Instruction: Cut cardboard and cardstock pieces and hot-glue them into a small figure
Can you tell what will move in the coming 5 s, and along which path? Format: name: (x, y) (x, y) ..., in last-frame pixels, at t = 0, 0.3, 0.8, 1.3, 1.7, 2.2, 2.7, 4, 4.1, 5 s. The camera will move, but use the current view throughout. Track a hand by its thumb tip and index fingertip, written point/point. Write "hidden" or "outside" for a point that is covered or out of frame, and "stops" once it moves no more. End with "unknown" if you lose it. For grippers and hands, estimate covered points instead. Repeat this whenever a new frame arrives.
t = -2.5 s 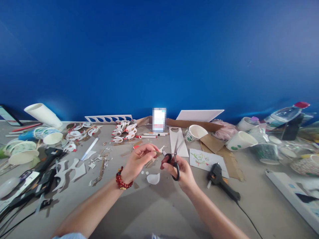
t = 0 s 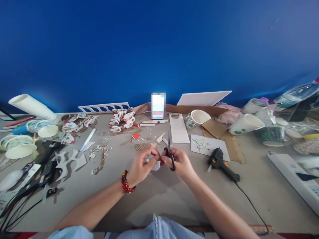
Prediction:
black-handled scissors: (169, 150) (169, 151) (172, 148) (174, 146) (171, 151) (174, 148) (159, 164) (159, 167) stops
small brown cardboard piece: (160, 158) (158, 157) (158, 157) (158, 157) (158, 161) (159, 157) (148, 151) (145, 154) stops
left hand: (158, 155)/(158, 161) (157, 154)/(157, 158) (157, 156)/(158, 161) (156, 154)/(156, 159) (158, 157)/(156, 160) (157, 155)/(156, 160) (146, 150)/(142, 152) stops
right hand: (163, 159)/(162, 159) (162, 159)/(162, 159) (165, 158)/(165, 158) (166, 154)/(166, 152) (159, 161)/(162, 160) (163, 155)/(163, 161) (156, 174)/(158, 177) (157, 176)/(161, 185) (157, 177)/(162, 185) (158, 178)/(165, 182)

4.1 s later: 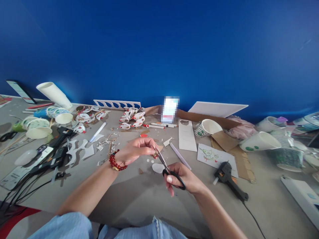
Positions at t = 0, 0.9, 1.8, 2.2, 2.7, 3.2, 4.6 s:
black-handled scissors: (167, 169) (167, 169) (167, 167) (169, 165) (169, 164) (169, 164) (181, 157)
small brown cardboard piece: (156, 154) (156, 154) (155, 153) (157, 150) (159, 151) (159, 151) (168, 162)
left hand: (156, 151)/(153, 152) (156, 151)/(154, 152) (156, 150)/(153, 151) (156, 147)/(152, 149) (159, 150)/(154, 151) (158, 149)/(154, 151) (168, 159)/(167, 164)
right hand: (165, 179)/(168, 187) (166, 180)/(171, 186) (163, 176)/(174, 181) (164, 175)/(168, 177) (163, 174)/(169, 177) (161, 173)/(171, 176) (169, 164)/(170, 163)

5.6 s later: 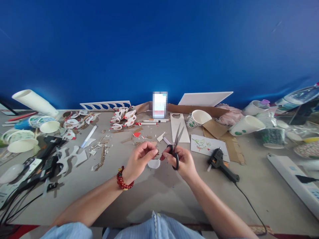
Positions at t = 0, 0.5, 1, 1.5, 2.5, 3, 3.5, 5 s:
black-handled scissors: (174, 147) (173, 149) (173, 148) (173, 149) (167, 154) (177, 180) (176, 184) (186, 178)
small brown cardboard piece: (159, 154) (161, 155) (160, 154) (161, 154) (149, 149) (135, 160) (135, 164) (136, 164)
white teardrop cardstock piece: (155, 163) (155, 163) (155, 163) (155, 163) (155, 163) (155, 163) (155, 163) (163, 207)
left hand: (157, 150)/(156, 154) (160, 153)/(157, 157) (160, 152)/(156, 156) (161, 153)/(157, 156) (148, 149)/(147, 148) (135, 160)/(136, 161) (133, 162)/(136, 164) (169, 202)/(171, 202)
right hand: (164, 154)/(165, 155) (164, 158)/(164, 159) (163, 157)/(164, 157) (163, 157)/(164, 158) (164, 153)/(166, 151) (186, 180)/(188, 175) (192, 184)/(188, 179) (184, 172)/(195, 175)

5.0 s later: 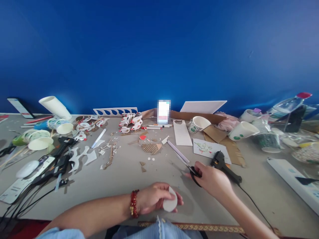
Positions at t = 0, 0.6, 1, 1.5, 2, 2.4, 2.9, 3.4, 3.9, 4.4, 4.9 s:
black-handled scissors: (190, 170) (198, 165) (189, 174) (187, 177) (190, 171) stops
white teardrop cardstock piece: (170, 201) (174, 160) (163, 170) (162, 157) (161, 168) (157, 169) stops
black hot glue gun: (220, 163) (220, 163) (220, 163) (220, 163) (220, 163) (220, 163) (220, 163) (220, 163) (220, 163) (220, 163) (196, 155)
left hand: (175, 194)/(177, 195) (181, 160)/(179, 161) (168, 173)/(165, 169) (166, 158)/(166, 154) (164, 167)/(165, 162) (160, 178)/(160, 165) (142, 155)/(144, 153) (144, 153)/(146, 156) (143, 152)/(144, 153) (147, 156)/(150, 158) (150, 159)/(154, 159)
right hand: (188, 172)/(198, 174) (196, 167)/(204, 168) (189, 177)/(196, 176) (194, 181)/(195, 177) (175, 173)/(175, 173) (169, 174)/(168, 167) (160, 173)/(158, 166) (163, 169)/(160, 165) (210, 155)/(207, 150) (223, 169)/(224, 164) (195, 161)/(185, 161)

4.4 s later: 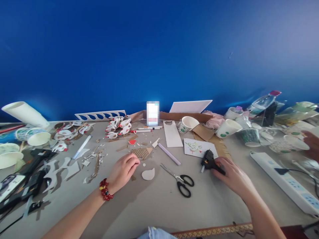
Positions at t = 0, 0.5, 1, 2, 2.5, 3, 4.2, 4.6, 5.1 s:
black hot glue gun: (210, 162) (186, 159) (157, 160) (160, 168) (160, 168) (160, 168) (160, 169) (159, 169) (170, 161)
left hand: (137, 163)/(139, 166) (139, 167)/(143, 166) (143, 173)/(147, 170) (139, 163)/(141, 161) (140, 164)/(143, 162) (140, 164)/(142, 162) (140, 164)/(142, 162) (140, 164)/(142, 163) (143, 170)/(145, 168)
right hand: (213, 168)/(214, 163) (185, 166)/(175, 166) (148, 169)/(149, 169) (153, 175)/(155, 179) (155, 176)/(157, 180) (156, 175)/(158, 178) (157, 176)/(158, 177) (156, 175)/(159, 177) (160, 165)/(162, 172)

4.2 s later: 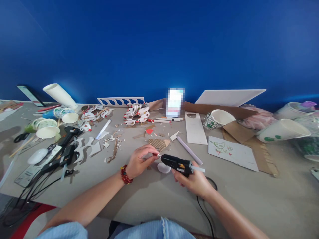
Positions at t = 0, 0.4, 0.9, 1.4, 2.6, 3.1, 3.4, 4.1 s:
black hot glue gun: (178, 165) (178, 165) (193, 160) (185, 161) (177, 163) (177, 163) (176, 162) (174, 162)
left hand: (157, 157)/(159, 155) (157, 157)/(159, 155) (160, 163)/(162, 161) (160, 167)/(163, 165) stops
right hand: (174, 171)/(175, 173) (173, 170)/(176, 173) (180, 163)/(182, 170) (176, 165)/(168, 165) (170, 168)/(167, 166) (169, 167)/(166, 165) (169, 167)/(166, 166) (168, 167)/(164, 163)

